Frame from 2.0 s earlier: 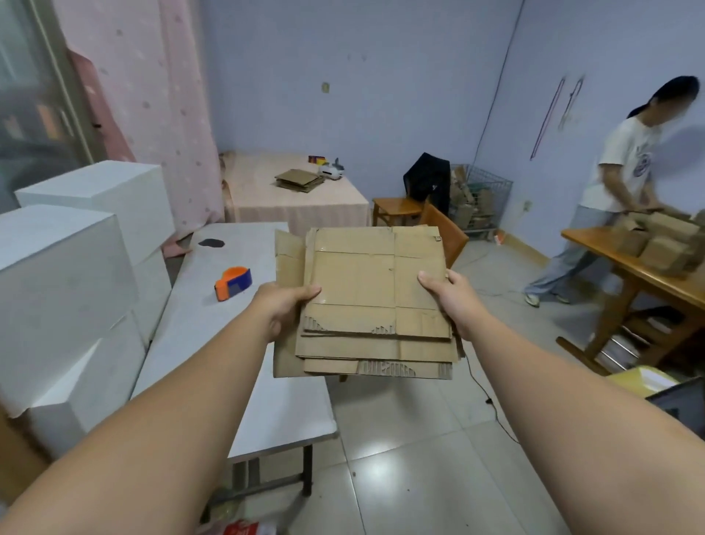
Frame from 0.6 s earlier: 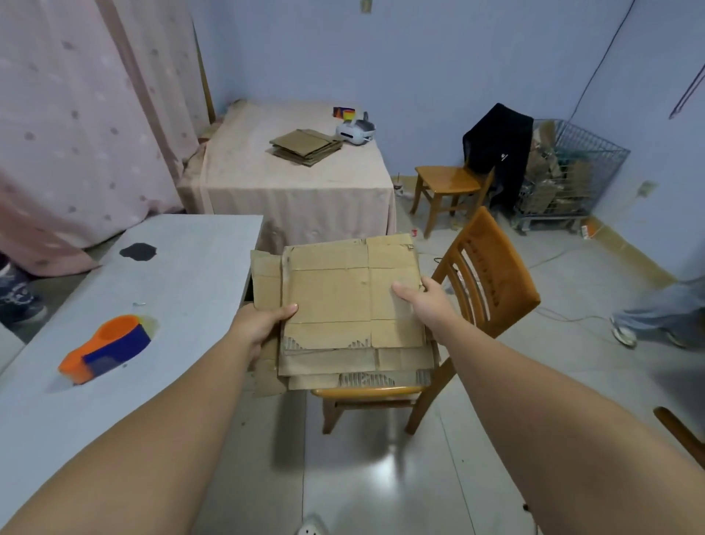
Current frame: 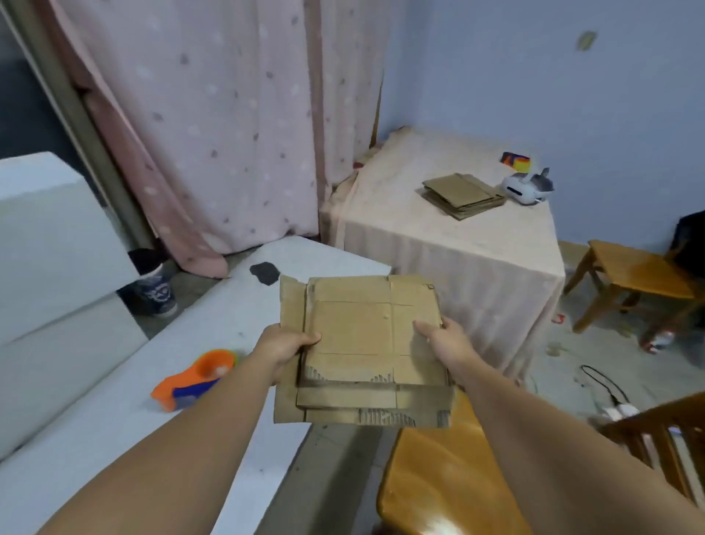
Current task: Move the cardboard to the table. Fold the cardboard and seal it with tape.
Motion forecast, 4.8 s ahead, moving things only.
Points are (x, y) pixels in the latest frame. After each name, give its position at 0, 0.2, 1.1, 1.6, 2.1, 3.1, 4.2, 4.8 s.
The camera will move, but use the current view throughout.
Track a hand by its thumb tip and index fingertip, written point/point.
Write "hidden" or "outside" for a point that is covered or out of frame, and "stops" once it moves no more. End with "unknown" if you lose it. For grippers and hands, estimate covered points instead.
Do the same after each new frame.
stack of flattened cardboard: (367, 349) (308, 329) (207, 302) (235, 283) (275, 281) (283, 305) (263, 286) (282, 281)
small cardboard box: hidden hidden hidden hidden hidden (266, 295) (254, 277) (268, 301)
left hand: (322, 336)/(312, 333) (266, 330)/(258, 330) (146, 323)/(148, 322) (170, 324)/(172, 319) (242, 309)/(235, 313) (262, 323)/(242, 326) (263, 308)/(229, 297) (249, 323)/(240, 321)
right hand: (416, 316)/(418, 317) (349, 296)/(354, 298) (241, 268)/(256, 268) (254, 257)/(257, 258) (274, 265)/(279, 267) (288, 285)/(280, 279) (276, 268)/(275, 263) (292, 288)/(287, 270)

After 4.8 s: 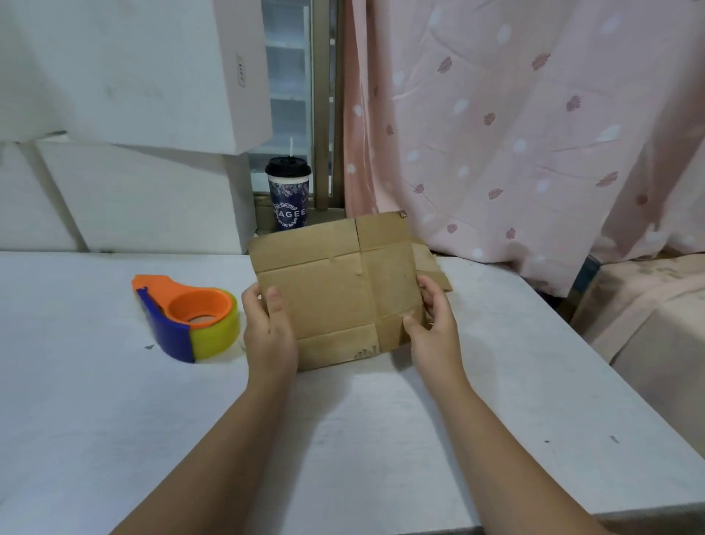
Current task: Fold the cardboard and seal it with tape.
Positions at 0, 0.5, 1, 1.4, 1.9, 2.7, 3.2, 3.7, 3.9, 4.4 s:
small cardboard box: (338, 290) (359, 341) (353, 345) (351, 354) (344, 340) (324, 332) (341, 358) (330, 340) (324, 346) (317, 359)
left hand: (267, 286)/(275, 281) (311, 317)/(295, 263) (307, 297)/(296, 262) (309, 299)/(323, 283) (283, 288)/(277, 262) (293, 318)/(290, 313) (319, 399)/(293, 322) (297, 378)/(290, 322) (261, 384)/(282, 332) (273, 331)/(263, 283)
right hand: (404, 313)/(414, 272) (391, 306)/(411, 251) (392, 304)/(391, 286) (388, 304)/(381, 285) (397, 298)/(374, 302) (334, 317)/(397, 273) (359, 372)/(373, 310) (358, 333)/(357, 293) (346, 351)/(340, 319) (340, 373)/(341, 330)

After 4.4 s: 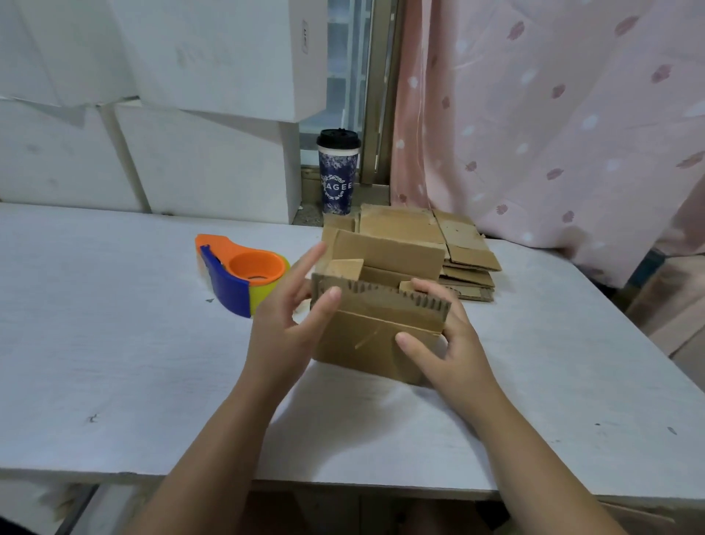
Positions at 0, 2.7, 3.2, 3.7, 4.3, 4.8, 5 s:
small cardboard box: (380, 314) hidden (369, 316) (359, 315) stops
orange and blue tape dispenser: (241, 275) (242, 191) (413, 229) (409, 259) (401, 257) (413, 255) (420, 253)
right hand: (395, 334)/(402, 291) (224, 157)/(221, 154) (395, 189)/(379, 203) (367, 216)/(367, 233) (362, 185)/(362, 219) (394, 186)/(371, 209) (406, 204)/(383, 193)

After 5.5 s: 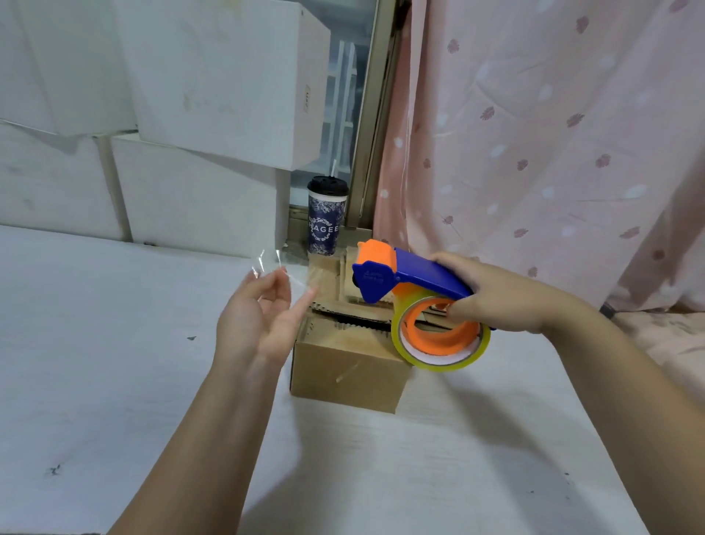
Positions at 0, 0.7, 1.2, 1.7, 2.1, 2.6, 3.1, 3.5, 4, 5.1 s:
orange and blue tape dispenser: (424, 301) (436, 290) (434, 285) (424, 281) (435, 283) (452, 288) (449, 296) (436, 293) (431, 292) (427, 291)
left hand: (280, 274)/(264, 261) (296, 289)/(275, 275) (295, 282)/(283, 276) (279, 304)/(284, 309) (270, 293)/(282, 304) (281, 303)/(288, 317) (276, 307)/(282, 320) (275, 320)/(281, 332) (279, 323)/(286, 332) (322, 328)/(289, 305)
right hand: (434, 313)/(413, 278) (433, 307)/(429, 266) (433, 319)/(442, 272) (428, 313)/(430, 271) (431, 314)/(442, 264) (425, 314)/(445, 281) (436, 328)/(454, 290) (439, 326)/(444, 279) (435, 326)/(443, 285) (431, 324)/(441, 281)

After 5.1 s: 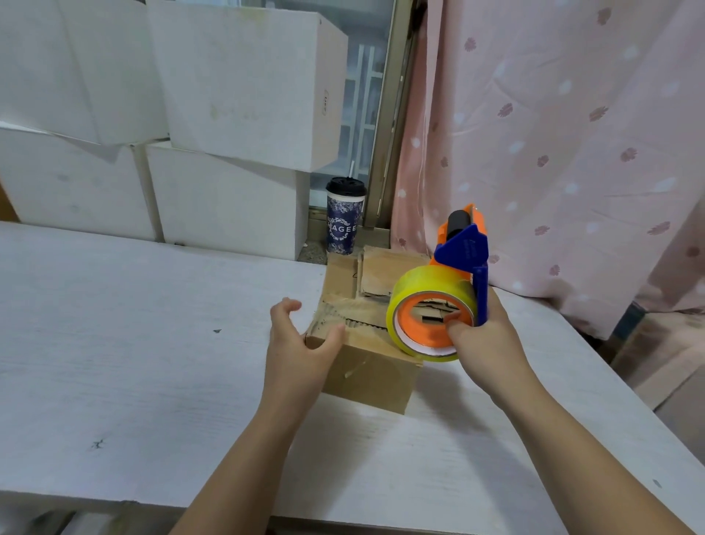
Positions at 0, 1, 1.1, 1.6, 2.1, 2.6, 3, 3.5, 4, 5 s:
small cardboard box: (361, 355) (366, 356) (367, 357) (371, 354) (375, 354) (373, 355) (373, 354) (360, 350) (345, 354) (271, 354)
orange and blue tape dispenser: (442, 287) (436, 285) (436, 284) (462, 337) (463, 336) (470, 327) (457, 347) (454, 346) (461, 336) (406, 350)
left hand: (338, 322)/(307, 299) (355, 331)/(347, 294) (354, 330)/(349, 297) (350, 326)/(353, 300) (364, 332)/(373, 306) (357, 328)/(370, 308) (375, 337)/(374, 304) (432, 378)/(405, 310) (415, 362)/(389, 317) (335, 361)/(315, 337)
right hand: (445, 319)/(456, 277) (446, 315)/(450, 283) (450, 311)/(449, 278) (482, 360)/(477, 333) (480, 367)/(475, 334) (499, 354)/(490, 328) (466, 381)/(461, 339) (455, 376)/(465, 318) (469, 360)/(474, 311) (432, 366)/(420, 327)

